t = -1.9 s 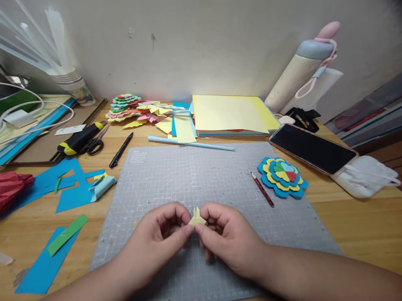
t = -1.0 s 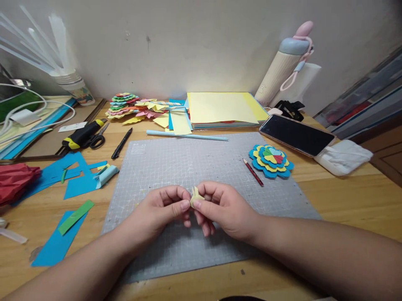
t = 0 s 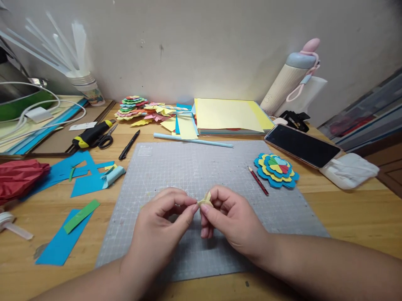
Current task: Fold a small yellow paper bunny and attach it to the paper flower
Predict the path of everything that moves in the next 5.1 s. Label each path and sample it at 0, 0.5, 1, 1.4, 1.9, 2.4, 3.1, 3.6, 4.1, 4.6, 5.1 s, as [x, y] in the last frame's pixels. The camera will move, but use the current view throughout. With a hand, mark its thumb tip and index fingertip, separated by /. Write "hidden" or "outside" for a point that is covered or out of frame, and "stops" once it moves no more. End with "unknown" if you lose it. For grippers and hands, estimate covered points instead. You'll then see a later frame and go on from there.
small yellow paper bunny: [205, 201] [204, 204] [203, 198] [202, 202] [201, 206] [201, 204] [196, 204] [193, 203] [195, 208] [188, 201] [191, 204]
left hand: [196, 205]/[197, 208] [195, 209]/[196, 216] [196, 199]/[193, 206] [200, 204]/[195, 212] [198, 210]/[191, 224] [195, 201]/[191, 218] [198, 205]/[190, 211] [202, 205]/[191, 215] [203, 210]/[192, 219] [195, 202]/[186, 212] [197, 205]/[190, 214]
right hand: [197, 204]/[206, 210] [195, 209]/[207, 214] [197, 204]/[204, 215] [195, 212]/[206, 219] [193, 222]/[204, 222] [197, 213]/[203, 222] [199, 206]/[203, 210] [197, 207]/[202, 211] [201, 207]/[203, 214] [206, 207]/[193, 205] [205, 209]/[191, 205]

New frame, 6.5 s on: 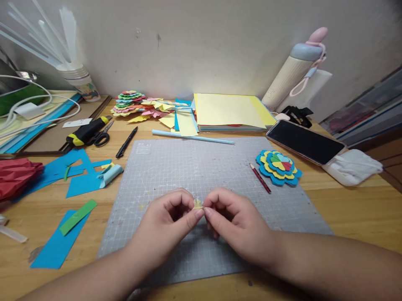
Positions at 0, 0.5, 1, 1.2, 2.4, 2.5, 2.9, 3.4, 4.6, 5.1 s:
small yellow paper bunny: [198, 206] [203, 203] [202, 202] [202, 202] [210, 237] [209, 234] [202, 209] [201, 210] [205, 207] [200, 213]
left hand: [204, 208]/[194, 217] [201, 205]/[196, 209] [198, 203]/[193, 210] [200, 203]/[193, 212] [191, 229]/[208, 237] [192, 226]/[206, 232] [203, 209]/[198, 217] [206, 209]/[196, 212] [190, 202]/[193, 198] [205, 210]/[196, 216]
right hand: [204, 210]/[206, 217] [207, 205]/[213, 213] [205, 205]/[209, 213] [204, 205]/[212, 212] [217, 234]/[206, 238] [213, 228]/[205, 235] [198, 219]/[202, 213] [195, 222]/[207, 221] [206, 206]/[215, 219] [198, 217]/[210, 224]

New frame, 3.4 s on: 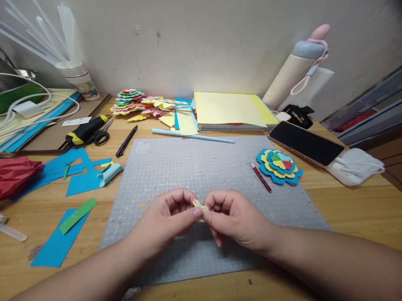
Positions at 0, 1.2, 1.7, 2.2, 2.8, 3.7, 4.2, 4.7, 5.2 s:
left hand: [206, 207]/[197, 210] [190, 200]/[193, 196] [205, 209]/[196, 215] [201, 208]/[191, 217] [201, 209]/[191, 218] [203, 205]/[190, 210] [201, 207]/[191, 212] [202, 204]/[189, 211] [205, 207]/[192, 213]
right hand: [195, 221]/[207, 220] [206, 205]/[215, 218] [198, 215]/[210, 223] [201, 214]/[208, 219] [204, 210]/[211, 216] [198, 212]/[203, 211] [196, 217]/[203, 212] [198, 207]/[201, 212] [197, 209]/[203, 217]

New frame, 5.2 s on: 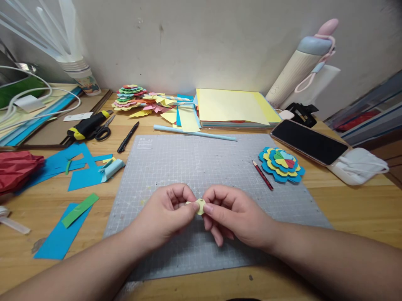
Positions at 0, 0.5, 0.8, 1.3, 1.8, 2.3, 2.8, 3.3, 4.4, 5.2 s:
small yellow paper bunny: [200, 206] [204, 210] [203, 209] [205, 211] [208, 214] [203, 209] [202, 211] [204, 204] [205, 196] [201, 198]
left hand: [208, 203]/[194, 209] [210, 211]/[197, 214] [210, 209]/[195, 214] [212, 211]/[198, 213] [211, 212]/[201, 220] [206, 206]/[195, 215] [203, 210]/[192, 219] [205, 200]/[195, 208] [207, 199]/[196, 205] [202, 201]/[193, 208]
right hand: [200, 205]/[205, 214] [197, 217]/[211, 223] [200, 212]/[211, 221] [197, 223]/[215, 222] [205, 214]/[220, 227] [209, 205]/[214, 220] [211, 217]/[204, 219] [202, 205]/[209, 208] [204, 201]/[216, 208] [201, 204]/[209, 207]

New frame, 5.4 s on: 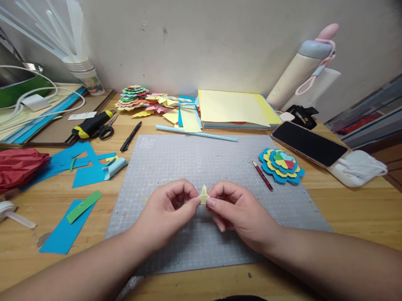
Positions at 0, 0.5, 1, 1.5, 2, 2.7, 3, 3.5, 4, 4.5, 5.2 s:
small yellow paper bunny: [203, 196] [204, 196] [201, 194] [200, 197] [199, 193] [200, 189] [200, 189] [200, 189] [200, 189] [199, 189] [203, 193]
black marker pen: [131, 136] [131, 136] [131, 136] [131, 136] [131, 136] [131, 136] [132, 132] [229, 185] [237, 175] [237, 167] [235, 192]
black pen cap: [124, 146] [124, 146] [124, 146] [124, 146] [124, 146] [124, 146] [148, 161] [199, 194] [202, 193] [186, 180] [170, 167]
left hand: [203, 198]/[196, 204] [204, 198]/[197, 204] [206, 198]/[198, 199] [204, 200]/[199, 207] [204, 200]/[199, 203] [131, 134]/[121, 143] [133, 138]/[123, 149] [204, 204]/[202, 200] [197, 183]/[189, 213] [198, 189]/[199, 178] [205, 193]/[201, 198]
right hand: [204, 198]/[212, 206] [204, 201]/[210, 210] [201, 202]/[209, 208] [200, 206]/[205, 204] [204, 197]/[207, 208] [223, 166]/[224, 176] [221, 166]/[224, 176] [219, 184]/[214, 190] [232, 164]/[231, 175] [221, 162]/[214, 166] [214, 200]/[215, 188]

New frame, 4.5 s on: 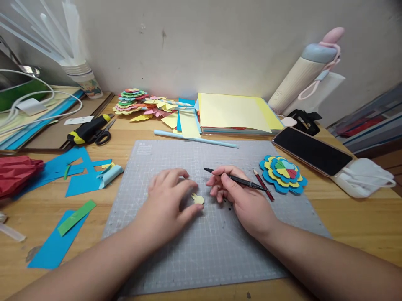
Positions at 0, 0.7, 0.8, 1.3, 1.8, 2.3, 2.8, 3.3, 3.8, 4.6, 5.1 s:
small yellow paper bunny: [198, 199] [201, 207] [201, 206] [197, 208] [194, 208] [193, 207] [193, 208] stops
black marker pen: [237, 180] [235, 210] [235, 210] [230, 206] [238, 177] [233, 204] [222, 215] [232, 179] [228, 184] [225, 214] [223, 231]
black pen cap: [184, 191] [168, 176] stops
left hand: [196, 200]/[197, 188] [203, 207]/[199, 213] [204, 206]/[198, 211] [200, 205]/[198, 212] [188, 215]/[199, 212] [189, 223]/[197, 218] [187, 225]/[196, 212] [186, 220]/[196, 217] [178, 227]/[191, 217] [174, 222]/[193, 218] [183, 224]/[196, 218]
right hand: [221, 173]/[214, 176] [212, 216]/[213, 204] [211, 214]/[213, 205] [210, 204]/[213, 198] [225, 172]/[213, 176] [211, 200]/[201, 196] [205, 207]/[197, 211] [223, 173]/[208, 176] [210, 191]/[208, 191] [208, 207]/[198, 214] [212, 220]/[205, 222]

